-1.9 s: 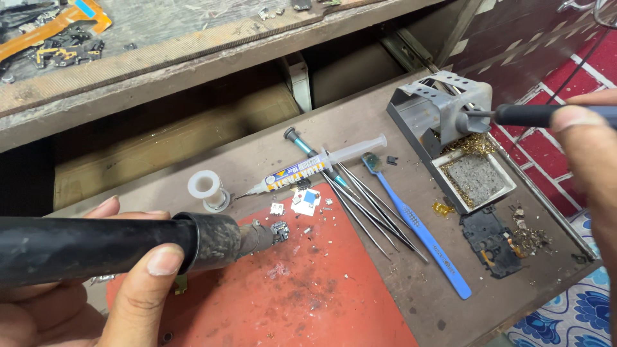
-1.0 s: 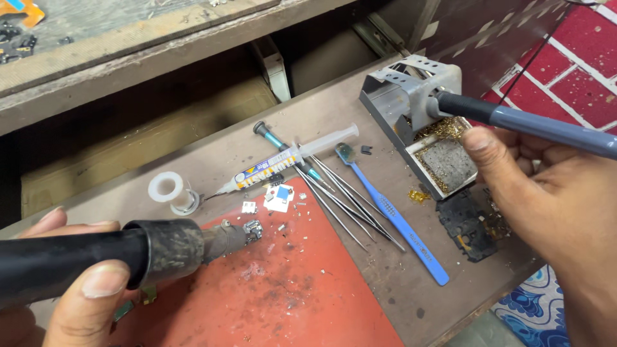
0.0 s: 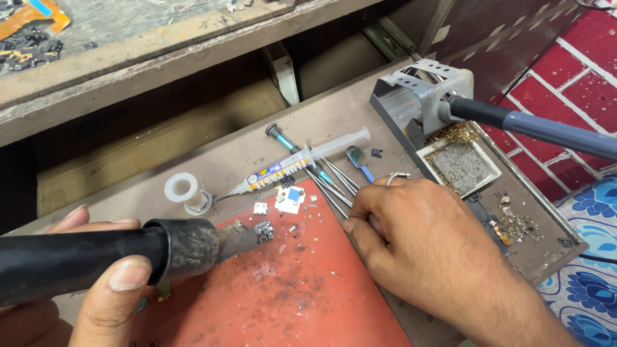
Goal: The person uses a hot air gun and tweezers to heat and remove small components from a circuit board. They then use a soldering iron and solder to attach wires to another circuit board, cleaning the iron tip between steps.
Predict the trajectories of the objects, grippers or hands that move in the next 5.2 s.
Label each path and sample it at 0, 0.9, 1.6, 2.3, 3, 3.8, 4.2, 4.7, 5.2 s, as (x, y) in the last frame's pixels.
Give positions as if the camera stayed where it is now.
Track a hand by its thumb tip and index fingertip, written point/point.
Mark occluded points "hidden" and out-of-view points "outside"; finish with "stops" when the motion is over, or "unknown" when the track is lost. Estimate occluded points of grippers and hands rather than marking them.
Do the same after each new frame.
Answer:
black hot air gun: (87, 260) (22, 264) outside outside outside outside outside stops
metal tweezers: hidden (393, 147) (321, 179) (310, 192) (310, 193) (327, 185) (370, 175) (379, 176) (369, 177)
tiny black component: hidden hidden hidden hidden hidden (251, 225) (285, 202) stops
left hand: (149, 254)/(92, 228) (116, 252)/outside (98, 258)/outside (97, 252)/outside (98, 252)/outside (98, 251)/outside (106, 250)/outside (102, 249)/outside (104, 255)/outside
right hand: (355, 225)/(364, 226) (385, 191)/(377, 149) (303, 198)/(301, 174) (296, 212)/(291, 185) (297, 212)/(292, 186) (315, 198)/(317, 176) (354, 183)/(362, 161) stops

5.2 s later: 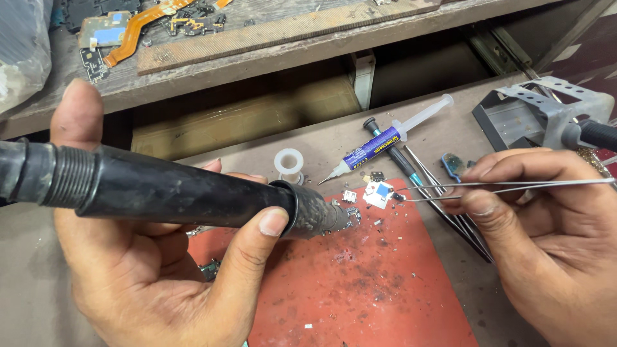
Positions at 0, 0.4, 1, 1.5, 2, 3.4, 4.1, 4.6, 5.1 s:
black hot air gun: (185, 195) (183, 194) (179, 195) (172, 194) (168, 192) (178, 191) stops
metal tweezers: (501, 188) (512, 193) (510, 204) (504, 206) (419, 218) (414, 223) (413, 223) stops
left hand: (270, 206)/(76, 115) (272, 207)/(68, 112) (262, 202)/(67, 127) (254, 203)/(51, 121) (248, 199)/(42, 122) (253, 196)/(56, 111) (257, 198)/(62, 110) (257, 201)/(69, 115) (254, 198)/(67, 111)
right hand: (478, 195)/(492, 173) (488, 200)/(513, 176) (484, 207)/(514, 184) (466, 208)/(490, 183) (394, 229)/(397, 210) (391, 233)/(395, 219) stops

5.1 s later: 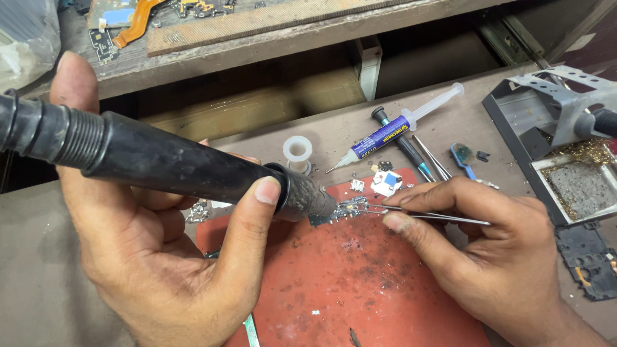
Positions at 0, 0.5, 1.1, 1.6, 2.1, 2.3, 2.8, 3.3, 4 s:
black hot air gun: (188, 169) (185, 168) (189, 168) (187, 169) (186, 169) (184, 168) (188, 169) (150, 174) (162, 177)
metal tweezers: (421, 214) (422, 212) (427, 217) (423, 215) (422, 213) (422, 214) (444, 211) (462, 184) (463, 180)
left hand: (263, 180)/(72, 86) (264, 180)/(69, 82) (264, 176)/(69, 81) (264, 175)/(72, 85) (261, 173)/(67, 81) (262, 174)/(66, 84) (261, 174)/(62, 81) (240, 176)/(27, 112) (249, 179)/(17, 103)
right hand: (398, 220)/(405, 208) (400, 216)/(406, 206) (401, 218)/(407, 207) (398, 218)/(407, 207) (395, 214)/(406, 205) (396, 216)/(406, 207) (412, 210)/(423, 201) (438, 190)/(492, 142) (442, 186)/(495, 147)

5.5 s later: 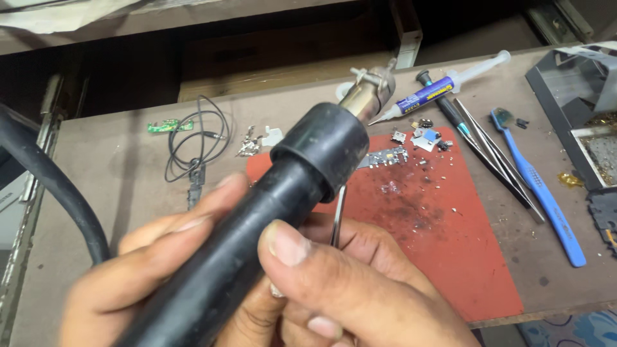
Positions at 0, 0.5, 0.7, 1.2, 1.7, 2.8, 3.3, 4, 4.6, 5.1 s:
black hot air gun: (253, 227) (238, 206) (194, 213) hidden hidden outside outside hidden hidden hidden
metal tweezers: (337, 222) (333, 197) (288, 213) (303, 103) (248, 37) outside (212, 58) hidden hidden (487, 118)
left hand: (277, 246)/(203, 225) (234, 290)/(181, 212) (167, 281)/(125, 203) outside outside outside outside outside outside (201, 150)/(219, 144)
right hand: (300, 233)/(280, 272) (278, 186)/(272, 225) (221, 207)/(224, 240) (288, 13)/(280, 43) outside outside outside outside (563, 48)/(515, 69) (519, 54)/(439, 96)

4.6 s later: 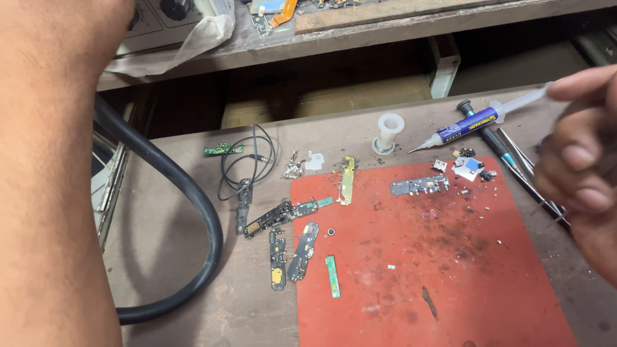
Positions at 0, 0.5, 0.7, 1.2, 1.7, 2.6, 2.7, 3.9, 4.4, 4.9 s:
metal tweezers: hidden (538, 162) (512, 175) (483, 168) (503, 150) (616, 141) outside (566, 196) hidden hidden
thin black coiled cable: (248, 162) (248, 162) (248, 162) (248, 162) (248, 162) (513, 137) (548, 165) (447, 247) (423, 243) (442, 242)
small green circuit board: (224, 149) (224, 149) (224, 149) (224, 149) (268, 157) (445, 189) (512, 184) (481, 213) (482, 202) (494, 203)
left hand: (174, 54)/(163, 49) (260, 179)/(274, 174) (253, 188)/(274, 178) (264, 224)/(273, 207) (261, 171)/(246, 125) (475, 97)/(506, 69) (510, 112)/(538, 80) (454, 197)/(476, 185) (439, 184)/(476, 186) (475, 180)/(473, 176)
right hand: outside/(569, 112) (573, 104)/(486, 137) (550, 113)/(459, 142) (462, 175)/(454, 165) (500, 154)/(482, 142) outside/(616, 132) outside (552, 195)/(584, 191) outside outside

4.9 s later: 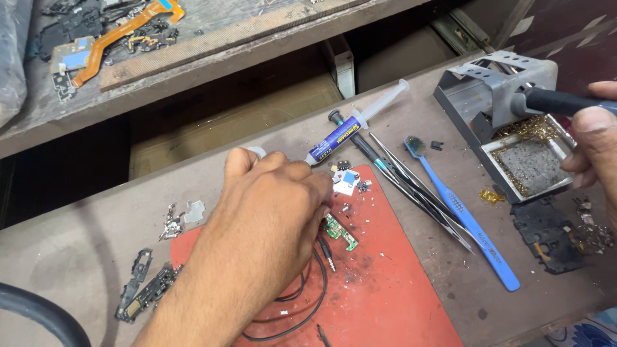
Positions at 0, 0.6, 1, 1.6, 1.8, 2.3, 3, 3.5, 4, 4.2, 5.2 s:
blue-handled soldering iron: (586, 107) outside outside outside outside outside outside outside (588, 179) (593, 182) (580, 190)
white plastic solder spool: (255, 152) (255, 152) (255, 152) (255, 152) (255, 152) (255, 152) (255, 152) (255, 152) (267, 139) (366, 149) (409, 158)
thin black coiled cable: (294, 289) (334, 288) (334, 288) (334, 288) (334, 288) (334, 288) (334, 288) (334, 288) (334, 288) (334, 288) hidden
small green circuit board: (338, 230) (367, 241) (367, 241) (367, 241) (367, 241) (367, 241) (367, 241) (367, 241) (367, 241) (367, 241) hidden
left hand: (320, 211)/(318, 206) (459, 100)/(471, 84) (495, 97)/(476, 90) (491, 97)/(476, 86) (491, 97)/(476, 87) (495, 98)/(478, 89) (493, 101)/(474, 89) (280, 169)/(285, 113) (280, 142)/(285, 108) (366, 181)/(389, 104) (404, 180)/(415, 102)
right hand: (599, 140)/(603, 120) outside (590, 156)/(590, 141) (569, 141)/(564, 124) (586, 141)/(574, 128) (607, 138)/(584, 128) outside (584, 190)/(561, 165) (570, 170)/(536, 175) (571, 169)/(541, 180) (551, 182)/(538, 192)

